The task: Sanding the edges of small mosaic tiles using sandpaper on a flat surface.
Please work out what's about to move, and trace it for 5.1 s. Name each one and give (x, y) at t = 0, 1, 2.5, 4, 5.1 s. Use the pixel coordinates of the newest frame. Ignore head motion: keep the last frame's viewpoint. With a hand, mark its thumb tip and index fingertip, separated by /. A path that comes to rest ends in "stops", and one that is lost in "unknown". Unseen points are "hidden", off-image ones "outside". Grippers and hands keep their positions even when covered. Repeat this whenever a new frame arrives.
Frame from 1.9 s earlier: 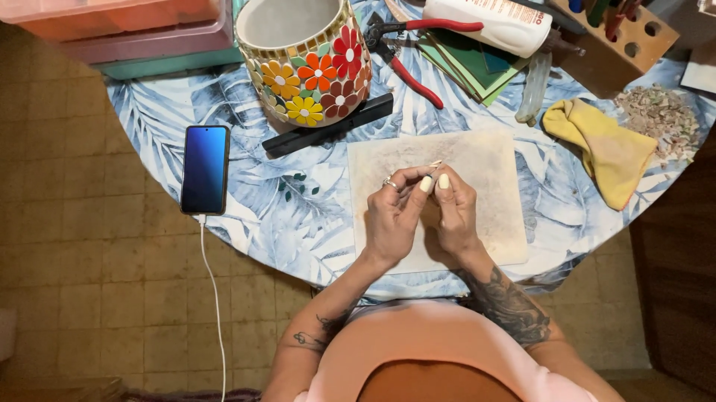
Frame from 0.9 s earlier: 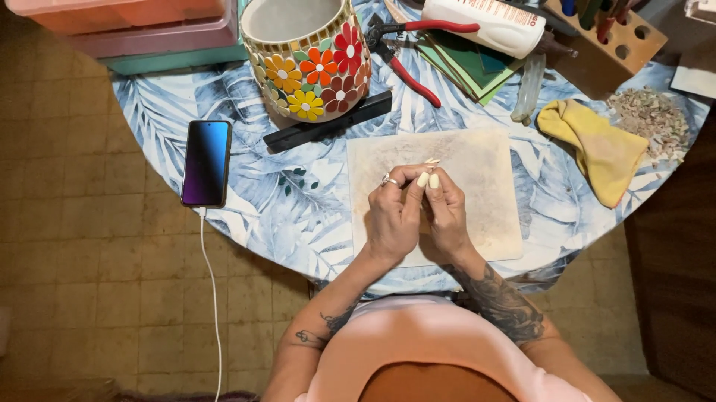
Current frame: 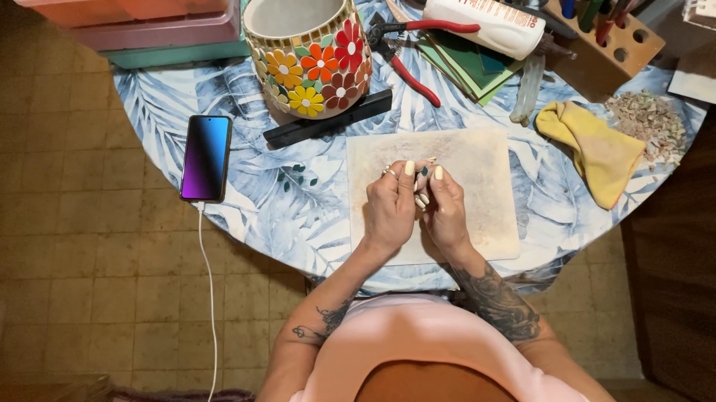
small dark green mosaic tile: (424, 171) (415, 172) (410, 177) (308, 181) (392, 190)
left hand: (406, 163)/(425, 179) (401, 168)/(419, 178) (391, 175)/(409, 177) (286, 183)/(275, 174) (392, 203)/(389, 185)
right hand: (436, 169)/(418, 188) (414, 195)/(407, 193) (425, 173)/(410, 180) (312, 185)/(315, 174) (396, 185)/(393, 197)

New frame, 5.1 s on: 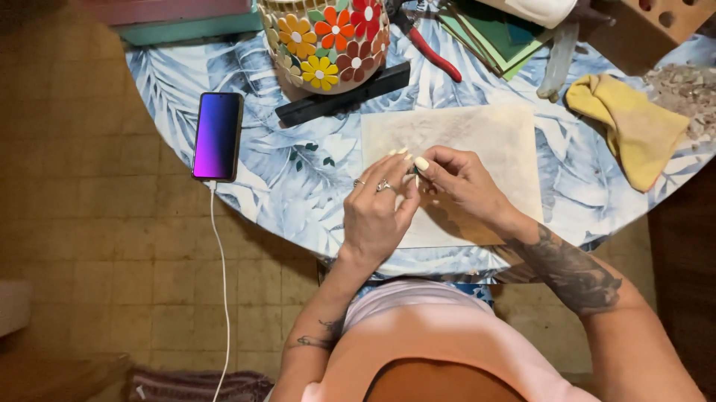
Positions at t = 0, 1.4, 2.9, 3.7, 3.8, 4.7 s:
small dark green mosaic tile: (413, 169) hidden (444, 203) (440, 206) (439, 206) hidden
worn beige sandpaper sheet: (451, 176) (454, 177) (458, 182) (458, 182) (458, 182) (467, 179)
left hand: (413, 182)/(411, 162) (448, 278)/(452, 258) (434, 228)/(427, 205) (433, 211)/(435, 200) (433, 210)/(436, 199) (439, 279)/(441, 249)
right hand: (418, 163)/(414, 176) (473, 217)/(481, 214) (448, 197)/(448, 214) (441, 199)/(440, 216) (444, 199)/(441, 216) (470, 207)/(478, 204)

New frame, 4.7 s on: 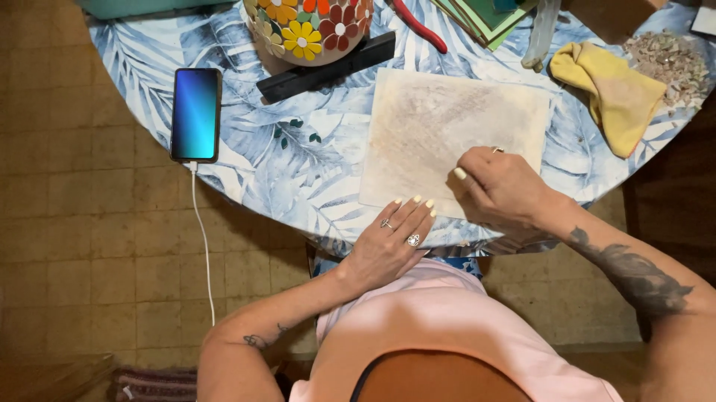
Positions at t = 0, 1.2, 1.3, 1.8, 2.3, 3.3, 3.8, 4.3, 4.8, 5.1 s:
small dark green mosaic tile: hidden hidden hidden hidden hidden (422, 157) hidden hidden hidden (446, 190)
left hand: (431, 248)/(432, 218) (426, 233)/(433, 225) (430, 233)/(433, 225) (422, 232)/(430, 226) (424, 237)/(434, 224) (420, 180)/(419, 144) (432, 212)/(431, 184) (441, 251)/(431, 213) (450, 254)/(437, 215) (443, 203)/(455, 171)
right hand: (460, 175)/(468, 173) (418, 186)/(425, 187) (366, 154)/(373, 155) (395, 185)/(405, 182) (521, 133)/(537, 144) (425, 143)/(423, 167) (446, 178)/(453, 179) (369, 155)/(378, 152) (497, 176)/(503, 174) (443, 183)/(445, 203)

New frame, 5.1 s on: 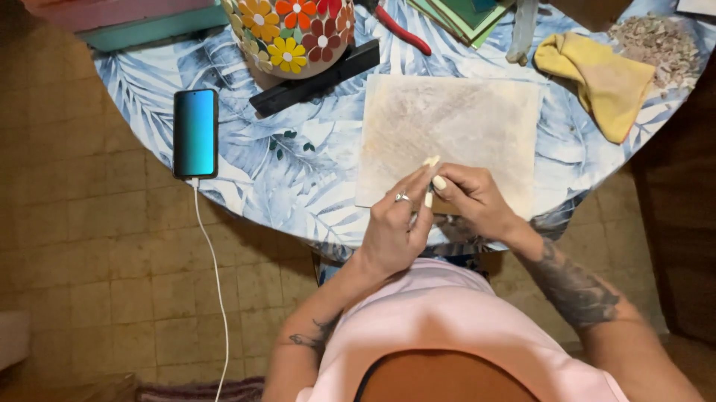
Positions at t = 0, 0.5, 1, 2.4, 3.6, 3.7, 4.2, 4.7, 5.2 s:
left hand: (429, 199)/(438, 166) (420, 185)/(423, 162) (420, 186)/(424, 165) (437, 245)/(429, 216) (437, 240)/(427, 212) (436, 240)/(425, 214) (441, 240)/(430, 213) (435, 241)/(428, 213) (429, 244)/(422, 215)
right hand: (429, 180)/(433, 199) (426, 169)/(431, 195) (428, 171)/(436, 199) (382, 188)/(393, 186) (387, 183)/(398, 179) (352, 164)/(362, 159) (470, 171)/(469, 168) (451, 199)/(459, 188) (412, 193)/(408, 188)

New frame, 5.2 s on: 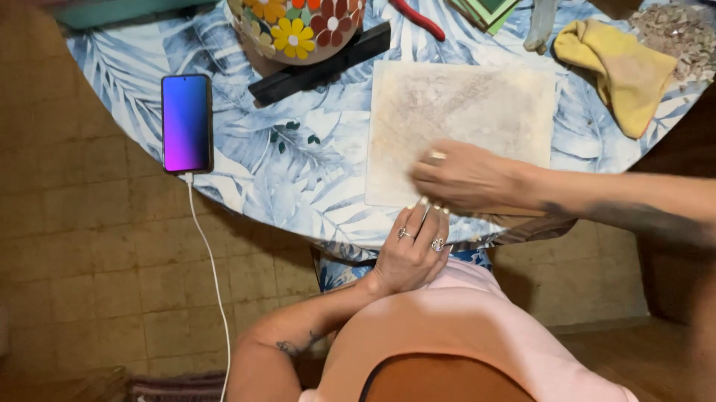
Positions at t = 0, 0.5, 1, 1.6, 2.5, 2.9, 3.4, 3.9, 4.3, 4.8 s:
small dark green mosaic tile: hidden hidden hidden (458, 176) hidden hidden hidden hidden (446, 176) (444, 181)
worn beige sandpaper sheet: (461, 135) (464, 135) (477, 139) (477, 139) (466, 137) (463, 135) (464, 137) (466, 138) (477, 137) (477, 137)
left hand: (452, 247)/(444, 216) (453, 245)/(446, 216) (459, 185)/(457, 162) (457, 184)/(456, 166) (452, 253)/(440, 218) (444, 247)/(437, 216) (445, 251)/(436, 220) (451, 251)/(439, 215) (439, 191)/(443, 162) (441, 188)/(445, 169)
right hand: (430, 192)/(426, 186) (433, 196)/(431, 193) (458, 184)/(443, 186) (465, 174)/(450, 186) (392, 178)/(403, 180) (387, 183)/(396, 181) (421, 196)/(418, 190) (578, 155)/(564, 140) (447, 180)/(439, 186) (450, 175)/(438, 184)

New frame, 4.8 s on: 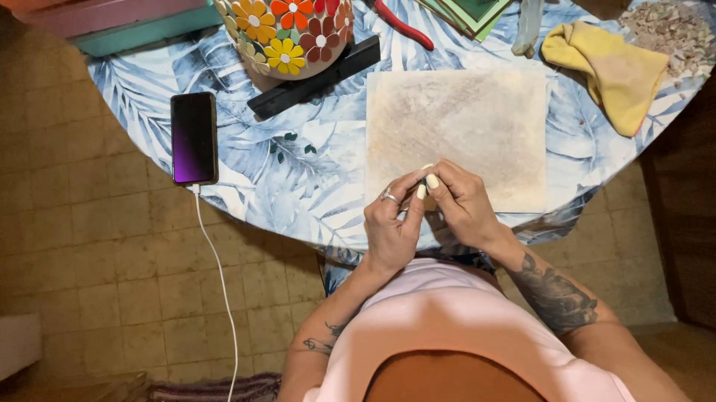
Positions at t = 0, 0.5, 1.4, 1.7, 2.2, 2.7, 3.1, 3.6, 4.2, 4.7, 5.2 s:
small dark green mosaic tile: (424, 182) hidden hidden hidden (442, 186) (428, 174) (427, 174) (425, 174) (425, 179) hidden hidden
left hand: (420, 190)/(424, 171) (436, 232)/(436, 215) (439, 249)/(428, 218) (441, 250)/(430, 221) (421, 198)/(416, 172) (418, 177)/(426, 161) (423, 184)/(423, 167) (423, 182)/(421, 171) (414, 198)/(416, 186) (428, 250)/(417, 219) (430, 252)/(417, 220)
right hand: (429, 176)/(420, 186) (439, 191)/(449, 190) (426, 196)/(435, 196) (390, 190)/(401, 191) (444, 184)/(444, 195) (434, 168)/(428, 184) (433, 163)/(427, 183) (424, 165)/(423, 187) (426, 171)/(421, 189) (441, 203)/(447, 198) (380, 188)/(393, 188)

